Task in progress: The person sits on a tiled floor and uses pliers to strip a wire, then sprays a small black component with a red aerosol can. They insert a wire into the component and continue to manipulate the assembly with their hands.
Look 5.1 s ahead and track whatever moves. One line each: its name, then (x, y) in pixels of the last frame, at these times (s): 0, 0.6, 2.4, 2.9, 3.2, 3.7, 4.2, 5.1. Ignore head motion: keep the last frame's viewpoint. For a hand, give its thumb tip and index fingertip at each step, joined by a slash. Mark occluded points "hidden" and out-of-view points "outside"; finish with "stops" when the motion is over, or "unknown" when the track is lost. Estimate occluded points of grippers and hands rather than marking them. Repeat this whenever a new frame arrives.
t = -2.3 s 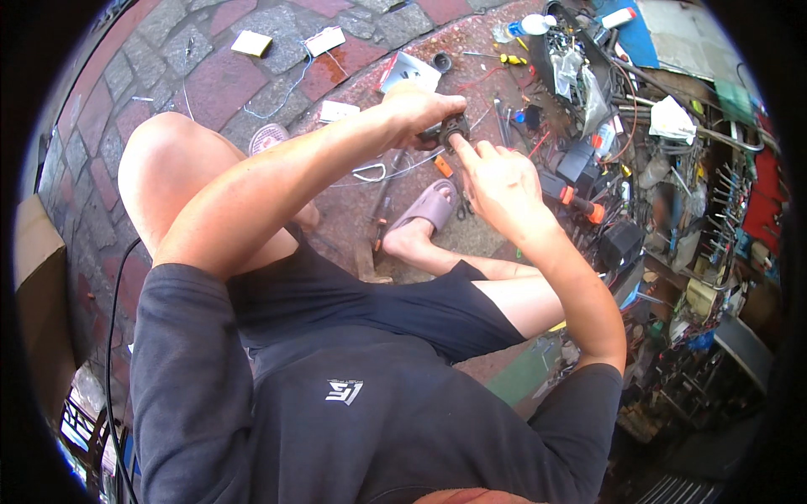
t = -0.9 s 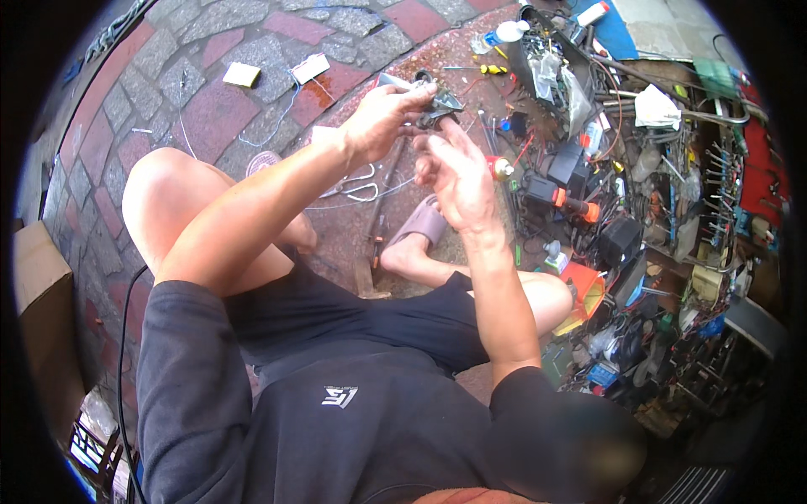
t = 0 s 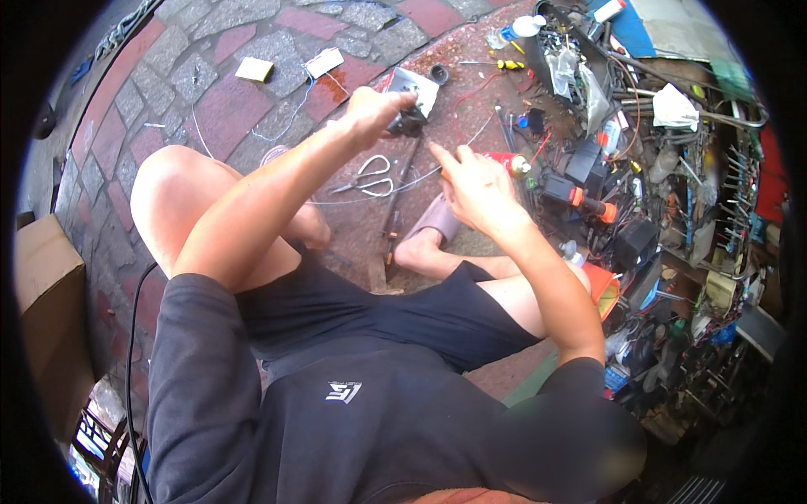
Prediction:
dark metal carburetor: (406, 120) (379, 129) (406, 96) stops
left hand: (417, 98)/(407, 110) (395, 131)/(364, 121) (389, 173)/(383, 166) (317, 237)/(314, 186) (332, 234)/(334, 193) (406, 215)/(398, 210) (450, 274)/(439, 261) (502, 161)/(485, 208)
right hand: (450, 181)/(438, 143) (502, 164)/(508, 130) (463, 137)/(469, 107) (451, 145)/(454, 111) (457, 153)/(460, 119) (468, 155)/(471, 122) (485, 155)/(488, 122) (508, 145)/(471, 169)

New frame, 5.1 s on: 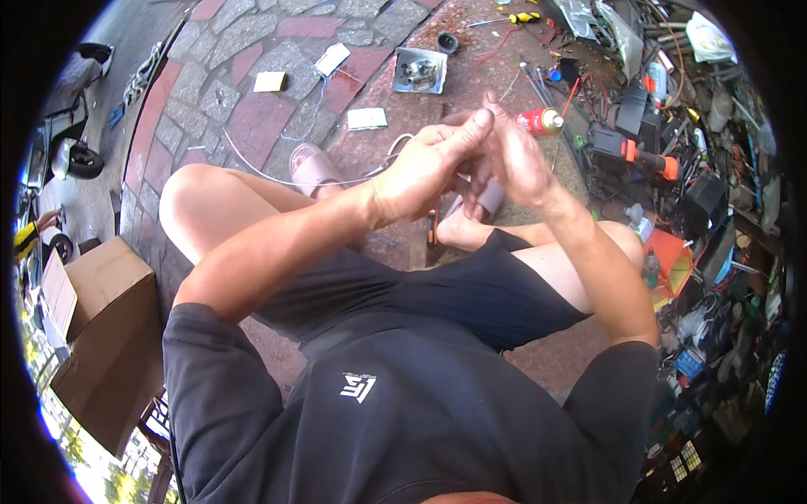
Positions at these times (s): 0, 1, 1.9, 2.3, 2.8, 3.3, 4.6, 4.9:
dark metal carburetor: (419, 72) (419, 72) (419, 72) (419, 72) (431, 13) (376, 28) (393, 94) (391, 95)
left hand: (482, 112)/(480, 169) (276, 22)/(265, 24) outside/(281, 11) (318, 17)/(302, 29) outside outside (347, 36)/(384, 51) (343, 38)/(373, 58)
right hand: (492, 93)/(464, 129) (450, 87)/(459, 84) (429, 87)/(446, 85) (452, 56)/(467, 58) (416, 40)/(436, 26) (402, 48)/(428, 22) (383, 118)/(398, 59) (404, 82)/(415, 63)

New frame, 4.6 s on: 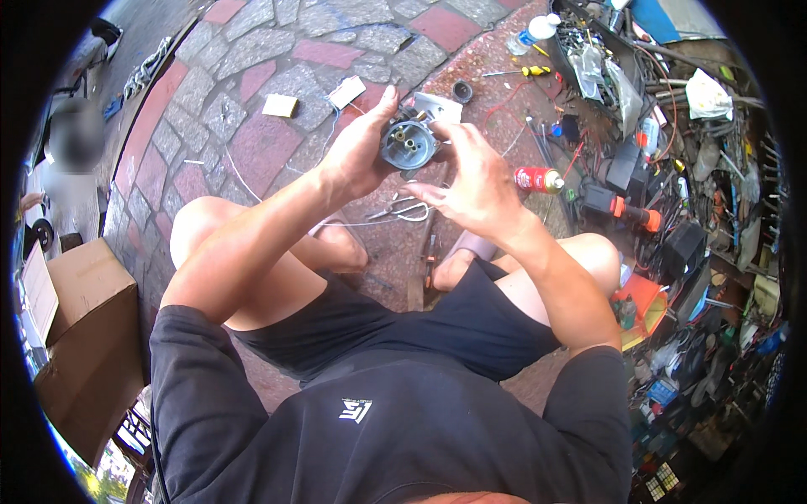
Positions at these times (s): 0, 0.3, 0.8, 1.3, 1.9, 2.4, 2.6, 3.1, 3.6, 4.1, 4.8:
dark metal carburetor: (409, 141) (406, 142) (408, 143) (406, 146) (404, 147) (402, 141) (400, 141) (404, 141) (404, 155) stops
left hand: (389, 87)/(421, 108) (384, 88)/(409, 113) (390, 94)/(415, 117) (392, 96)/(410, 120) (389, 97)/(415, 119) (386, 94)/(410, 115) (386, 94)/(411, 113) (384, 93)/(408, 116) (397, 102)/(418, 131) (397, 103)/(421, 141) (395, 104)/(424, 139)
right hand: (416, 182)/(439, 124) (443, 151)/(454, 132) (440, 158)/(442, 145) (435, 158)/(443, 146) (441, 158)/(433, 148) (433, 159)/(428, 141) (430, 158)/(433, 145) (431, 146)/(423, 135) (399, 162)/(407, 150) (405, 166)/(406, 149) (407, 166)/(405, 150)

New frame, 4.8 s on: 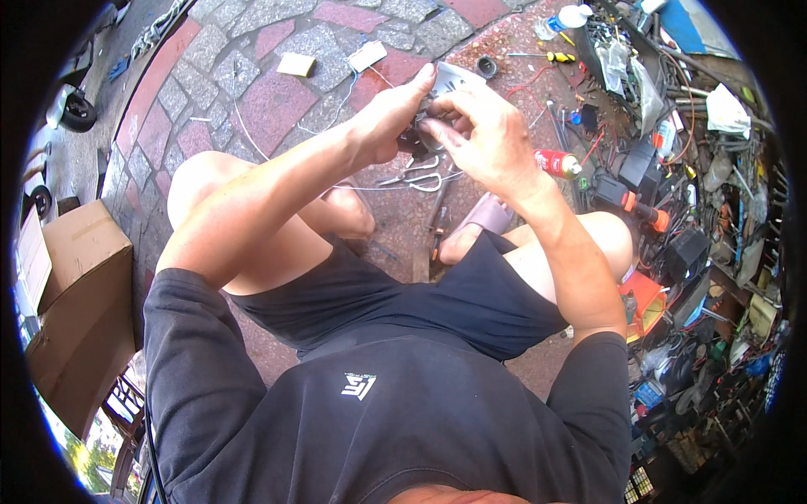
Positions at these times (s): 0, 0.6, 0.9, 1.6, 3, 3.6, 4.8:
dark metal carburetor: (422, 129) (421, 121) (360, 64) (349, 44) (481, 91) (531, 175) (538, 193)
left hand: (424, 65)/(450, 104) (412, 58)/(428, 91) (330, 17)/(366, 40) outside/(350, 3) (452, 14)/(491, 53) (503, 114)/(548, 142) (514, 133)/(544, 156)
right hand: (434, 128)/(433, 111) (482, 90)/(487, 81) (461, 141)/(469, 137) (463, 100)/(466, 98) (571, 121)/(571, 107) (573, 212)/(560, 211) (553, 222)/(559, 212)

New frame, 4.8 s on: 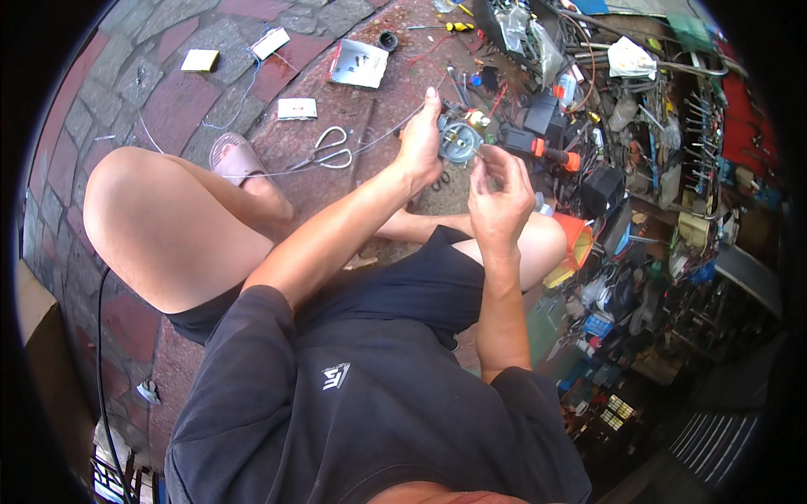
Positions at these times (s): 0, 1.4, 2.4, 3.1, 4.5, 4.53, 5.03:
dark metal carburetor: (458, 141) (444, 138) (439, 137) (439, 136) (440, 148) stops
left hand: (428, 88)/(459, 106) (418, 88)/(443, 106) (412, 88)/(436, 107) (414, 91)/(435, 110) (430, 98)/(442, 125) (433, 98)/(443, 126) (450, 108)/(439, 132)
right hand: (480, 161)/(484, 150) (458, 154)/(465, 145) (450, 154)/(461, 146) (451, 155)/(462, 150) (457, 159)/(463, 154) (458, 159)/(464, 154) (461, 160)/(467, 162)

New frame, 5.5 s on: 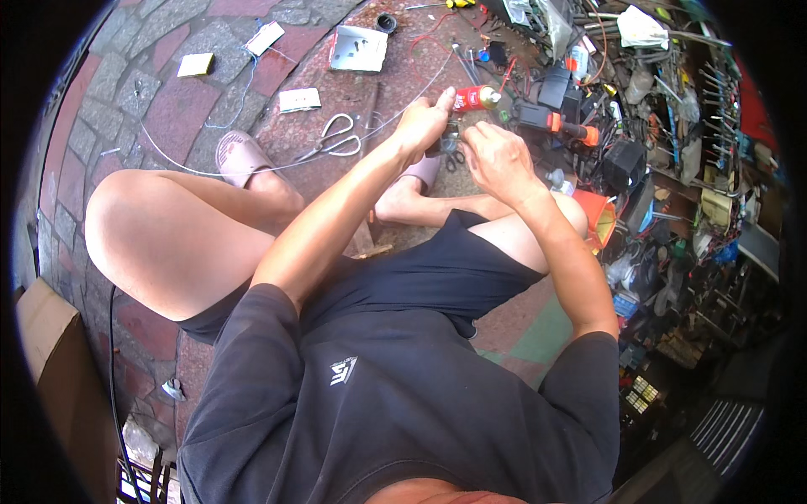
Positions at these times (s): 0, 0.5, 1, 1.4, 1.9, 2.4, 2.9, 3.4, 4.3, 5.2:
dark metal carburetor: (446, 136) (446, 136) (413, 106) (355, 54) (356, 40) (362, 36) (359, 40) (372, 50) (398, 65) (403, 68)
orange-handled pliers: hidden hidden (370, 204) (370, 204) (375, 207) (391, 212) (376, 247) (395, 205) (456, 83) (450, 82)
left hand: (452, 90)/(443, 114) (453, 94)/(433, 113) (416, 65)/(415, 83) (335, 29)/(356, 33) (317, 26)/(356, 26) (321, 23)/(358, 20) (307, 29)/(358, 21) (343, 17)/(384, 25) (396, 21)/(401, 44) (404, 27)/(408, 52)
right hand: (465, 145)/(470, 141) (457, 145)/(459, 149) (426, 122)/(433, 122) (371, 203)/(377, 201) (374, 193)/(382, 192) (406, 191)/(394, 201) (372, 242)/(380, 256) (409, 211)/(395, 205) (508, 98)/(505, 58) (507, 92)/(507, 69)

